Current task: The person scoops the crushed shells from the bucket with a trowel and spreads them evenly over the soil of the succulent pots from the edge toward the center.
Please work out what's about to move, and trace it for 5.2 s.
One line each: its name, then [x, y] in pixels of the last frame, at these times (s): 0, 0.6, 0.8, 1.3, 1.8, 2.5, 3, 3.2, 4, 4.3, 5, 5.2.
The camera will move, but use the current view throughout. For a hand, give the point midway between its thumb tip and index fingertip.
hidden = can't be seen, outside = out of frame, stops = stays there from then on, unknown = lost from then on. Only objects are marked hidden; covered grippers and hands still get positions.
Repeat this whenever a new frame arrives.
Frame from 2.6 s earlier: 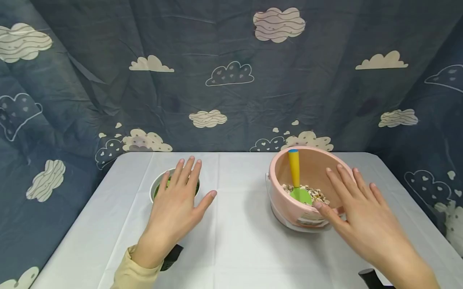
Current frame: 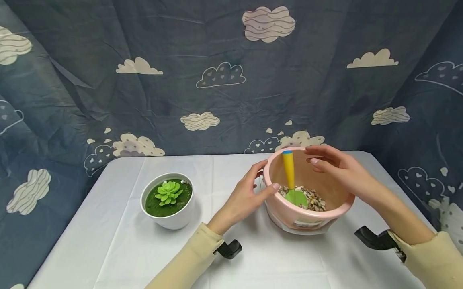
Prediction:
green trowel with yellow handle: [292, 185] [292, 185] [291, 184] [295, 185] [300, 178] [305, 164] [307, 163] [309, 167] [311, 176] [308, 185] [305, 186] [304, 187]
right hand: [314, 157] [295, 155] [291, 156] [293, 158] [304, 151] [315, 143] [316, 144] [315, 147] [311, 154] [306, 161] stops

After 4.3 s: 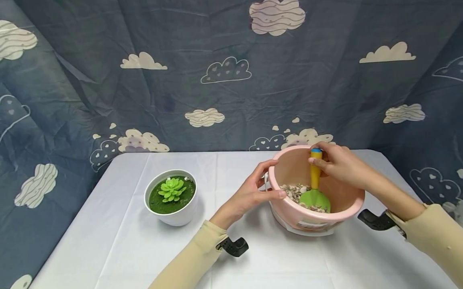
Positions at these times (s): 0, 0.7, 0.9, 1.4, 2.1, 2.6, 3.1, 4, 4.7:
green trowel with yellow handle: [315, 185] [311, 187] [310, 187] [309, 182] [312, 174] [317, 173] [322, 175] [328, 172] [332, 171]
right hand: [314, 160] [315, 157] [315, 157] [318, 152] [329, 143] [335, 145] [342, 150] [359, 149] [364, 149]

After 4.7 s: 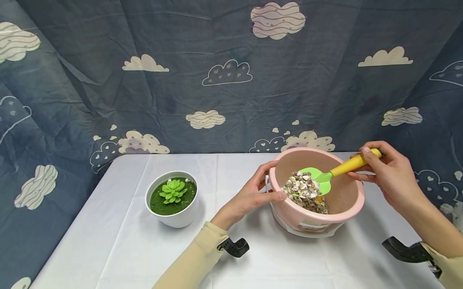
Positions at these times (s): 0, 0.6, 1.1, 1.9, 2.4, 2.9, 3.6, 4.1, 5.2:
green trowel with yellow handle: [333, 173] [333, 171] [336, 171] [337, 171] [336, 166] [331, 162] [315, 160] [306, 161] [289, 164]
left hand: [287, 177] [288, 176] [287, 177] [282, 176] [273, 175] [263, 173] [242, 170] [218, 167] [178, 182]
right hand: [364, 151] [368, 154] [374, 155] [377, 154] [377, 149] [372, 145] [354, 142] [345, 142] [330, 146]

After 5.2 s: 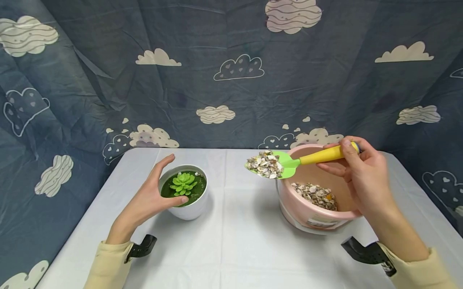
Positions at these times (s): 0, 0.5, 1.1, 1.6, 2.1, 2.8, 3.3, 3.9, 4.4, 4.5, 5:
green trowel with yellow handle: [301, 161] [292, 162] [282, 162] [263, 164] [244, 169] [225, 173] [214, 173] [210, 174] [208, 172] stops
left hand: [189, 176] [184, 185] stops
right hand: [344, 143] [334, 143] [323, 145] [303, 146] [281, 150] [260, 155] [247, 156] [240, 156] [236, 154] stops

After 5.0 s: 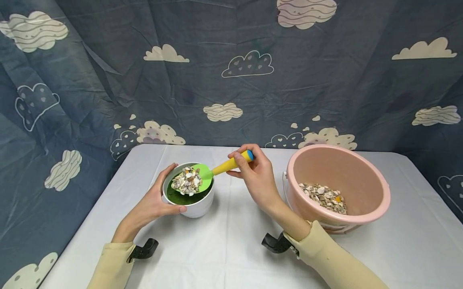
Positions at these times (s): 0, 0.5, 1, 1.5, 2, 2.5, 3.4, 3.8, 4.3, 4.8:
right hand: [241, 154] [240, 154] [238, 154] [237, 154] [236, 154] stops

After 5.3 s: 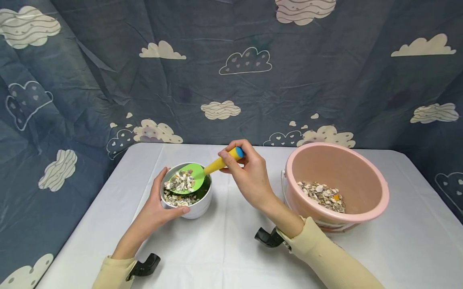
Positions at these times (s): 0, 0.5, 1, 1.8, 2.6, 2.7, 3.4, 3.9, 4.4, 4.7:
right hand: [229, 153] [228, 153] [228, 152] [221, 150] [218, 151] [219, 152] [219, 153] [225, 151] [221, 150] [219, 150]

